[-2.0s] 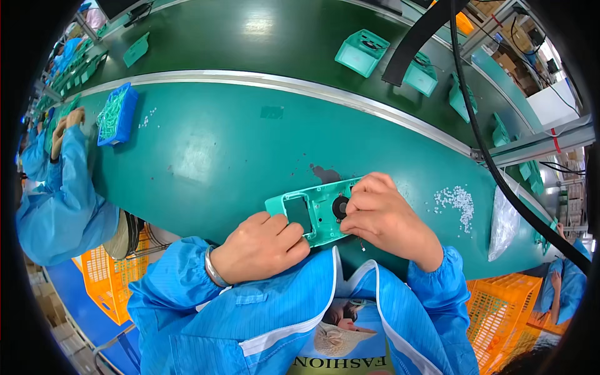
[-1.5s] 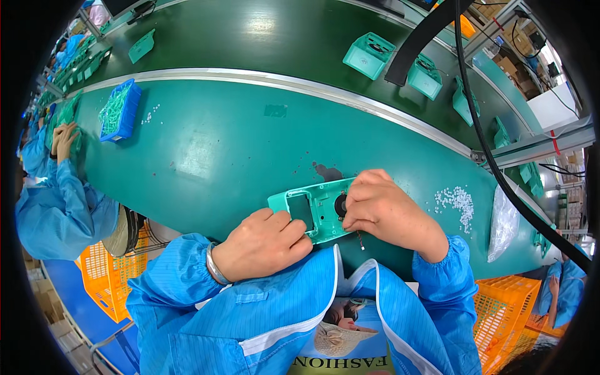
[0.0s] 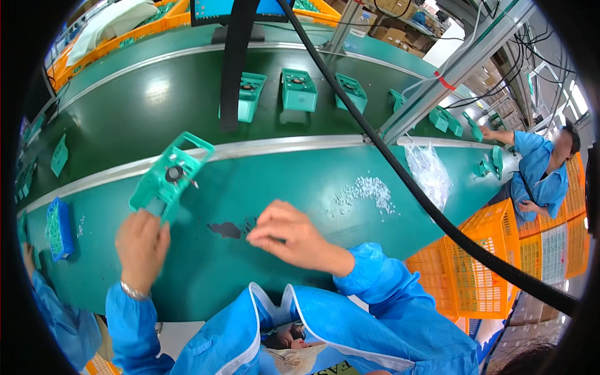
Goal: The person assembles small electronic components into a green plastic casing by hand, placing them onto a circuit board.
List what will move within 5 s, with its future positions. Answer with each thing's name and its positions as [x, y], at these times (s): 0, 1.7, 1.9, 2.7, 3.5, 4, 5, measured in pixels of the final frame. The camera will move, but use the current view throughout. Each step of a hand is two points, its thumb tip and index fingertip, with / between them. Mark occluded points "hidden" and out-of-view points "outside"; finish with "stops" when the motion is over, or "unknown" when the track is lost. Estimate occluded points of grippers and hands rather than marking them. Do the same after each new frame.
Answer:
green plastic casing with speaker: [172, 180] [264, 97] stops
left hand: [164, 229]/[156, 229] [246, 184]/[248, 184] [242, 189]/[243, 189] [238, 203]/[238, 201] [235, 202]/[236, 203] [235, 203]/[237, 201] [237, 199]/[240, 198]
right hand: [254, 245]/[251, 239] [295, 252]/[290, 250] [295, 256]/[283, 253] [262, 258]/[273, 264] [277, 261]/[272, 258] [247, 246]/[266, 256] [262, 261]/[244, 248]

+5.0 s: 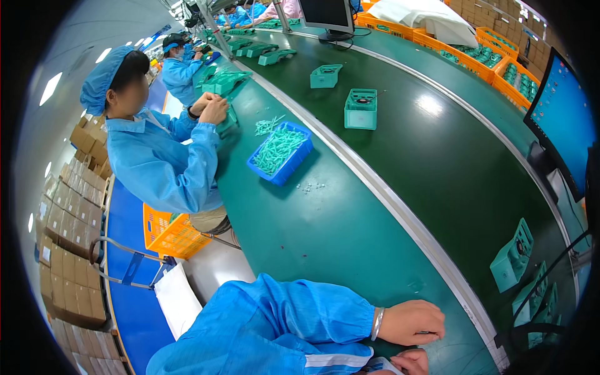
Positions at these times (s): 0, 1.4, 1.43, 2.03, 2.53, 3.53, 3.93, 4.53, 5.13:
green plastic casing with speaker: [361, 109] [361, 109] [361, 109] [363, 112] [413, 367] outside [428, 371] stops
left hand: [432, 339]/[434, 338] [430, 337]/[432, 336] [429, 337]/[431, 336] [392, 127]/[380, 117] [410, 304]/[408, 295] [381, 343]/[397, 333] [379, 336]/[391, 332] [379, 335]/[391, 332] [375, 361]/[391, 353]
right hand: [383, 370]/[390, 358] [382, 362]/[381, 361] [383, 360]/[382, 360] [383, 354]/[385, 350] [380, 354]/[382, 350] outside outside outside outside

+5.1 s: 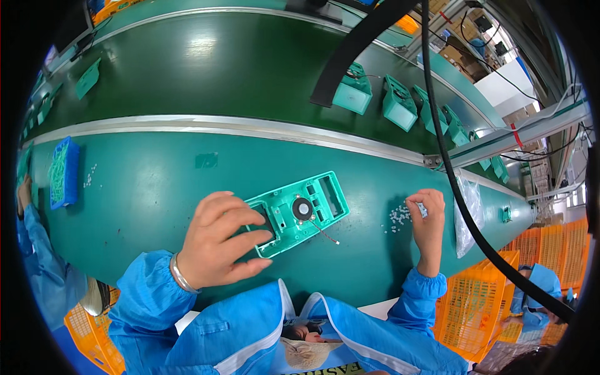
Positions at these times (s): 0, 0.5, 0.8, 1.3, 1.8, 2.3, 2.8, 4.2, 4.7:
green plastic casing with speaker: [293, 214] [282, 217] [277, 217] [274, 217] [271, 218] [270, 138] [288, 69] [304, 80] [304, 80]
green plastic casing with speaker: [88, 79] [88, 79] [88, 79] [88, 79] [88, 79] [88, 79] [88, 79] [112, 71] [169, 78]
left hand: [263, 259]/[261, 237] [266, 260]/[268, 252] [267, 259]/[266, 254] unknown
right hand: [407, 206]/[409, 202] [314, 233]/[316, 227] [313, 235]/[313, 229] [311, 235]/[310, 229] [308, 233]/[308, 227] [418, 192]/[418, 186] [404, 205]/[406, 202] [398, 202]/[404, 204] [384, 211]/[391, 212]

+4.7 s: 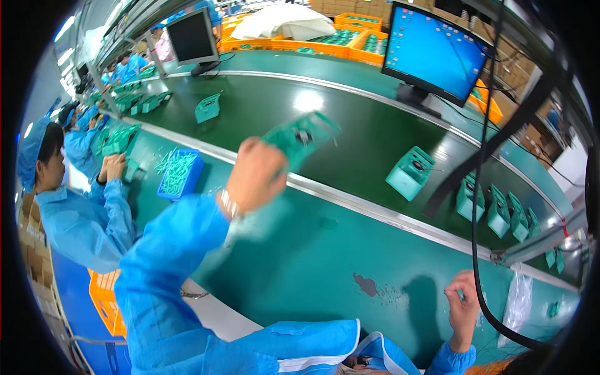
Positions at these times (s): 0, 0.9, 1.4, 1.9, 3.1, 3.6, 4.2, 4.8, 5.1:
green plastic casing with speaker: [298, 142] [364, 290] [359, 287] [358, 288] [352, 287] [352, 287] [357, 247] [389, 161] [397, 179]
left hand: [281, 176]/[280, 170] [333, 317]/[332, 316] [331, 318]/[331, 317] [331, 318]/[332, 316] [332, 317]/[331, 317] [331, 318]/[331, 317] [317, 271]/[316, 270] [381, 177]/[381, 166] [370, 224]/[382, 209]
right hand: [445, 293]/[449, 294] [392, 291]/[394, 288] [375, 313]/[375, 308] [378, 314]/[376, 309] [374, 312]/[375, 308] [373, 314]/[375, 309] [430, 299]/[432, 293] [474, 288]/[476, 286] [472, 291]/[474, 289]

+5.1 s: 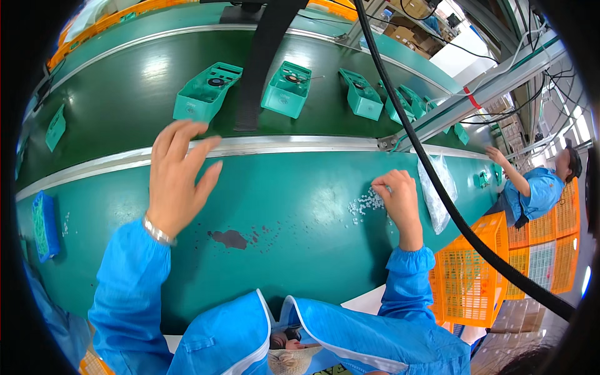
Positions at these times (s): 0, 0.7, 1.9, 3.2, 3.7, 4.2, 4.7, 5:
green plastic casing with speaker: [55, 128] [55, 128] [55, 128] [70, 110] [185, 258] [230, 248] [223, 251] [223, 252]
left hand: [207, 165]/[211, 142] [196, 238]/[201, 228] [218, 226]/[214, 221] [80, 110]/[79, 108] [208, 272]/[195, 273] [224, 284]/[207, 287] [221, 288]/[210, 285] [224, 289]/[208, 287]
right hand: [376, 187]/[378, 184] [359, 186]/[359, 183] [369, 181]/[372, 179] [354, 197]/[356, 199] [333, 204]/[337, 203] [256, 215]/[257, 211] [254, 246]/[255, 241] [256, 263]/[254, 261]

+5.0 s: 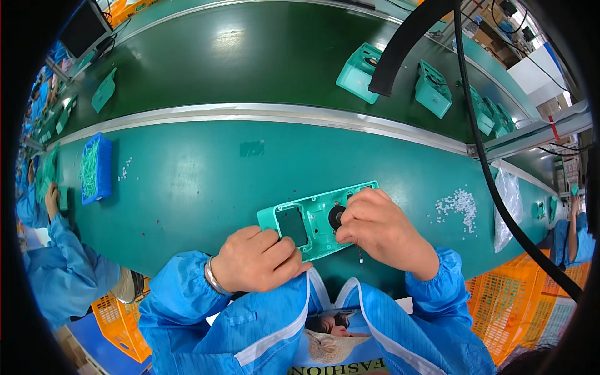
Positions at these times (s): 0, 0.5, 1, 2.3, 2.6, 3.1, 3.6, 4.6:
green plastic casing with speaker: [319, 223] [319, 222] [319, 221] [321, 44] [335, 50] [335, 50] [335, 50] hidden
left hand: [302, 260]/[289, 255] [300, 261]/[290, 256] [297, 260]/[289, 255] [318, 61]/[305, 59] [326, 89]/[326, 71] [304, 208]/[312, 193] [308, 210]/[313, 204] [325, 209]/[326, 204]
right hand: [346, 240]/[345, 238] [352, 245]/[347, 239] [345, 244]/[344, 239] [448, 197]/[450, 195] [445, 198]/[447, 196] [446, 201]/[448, 198] [436, 188]/[440, 187] [445, 187]/[448, 186]

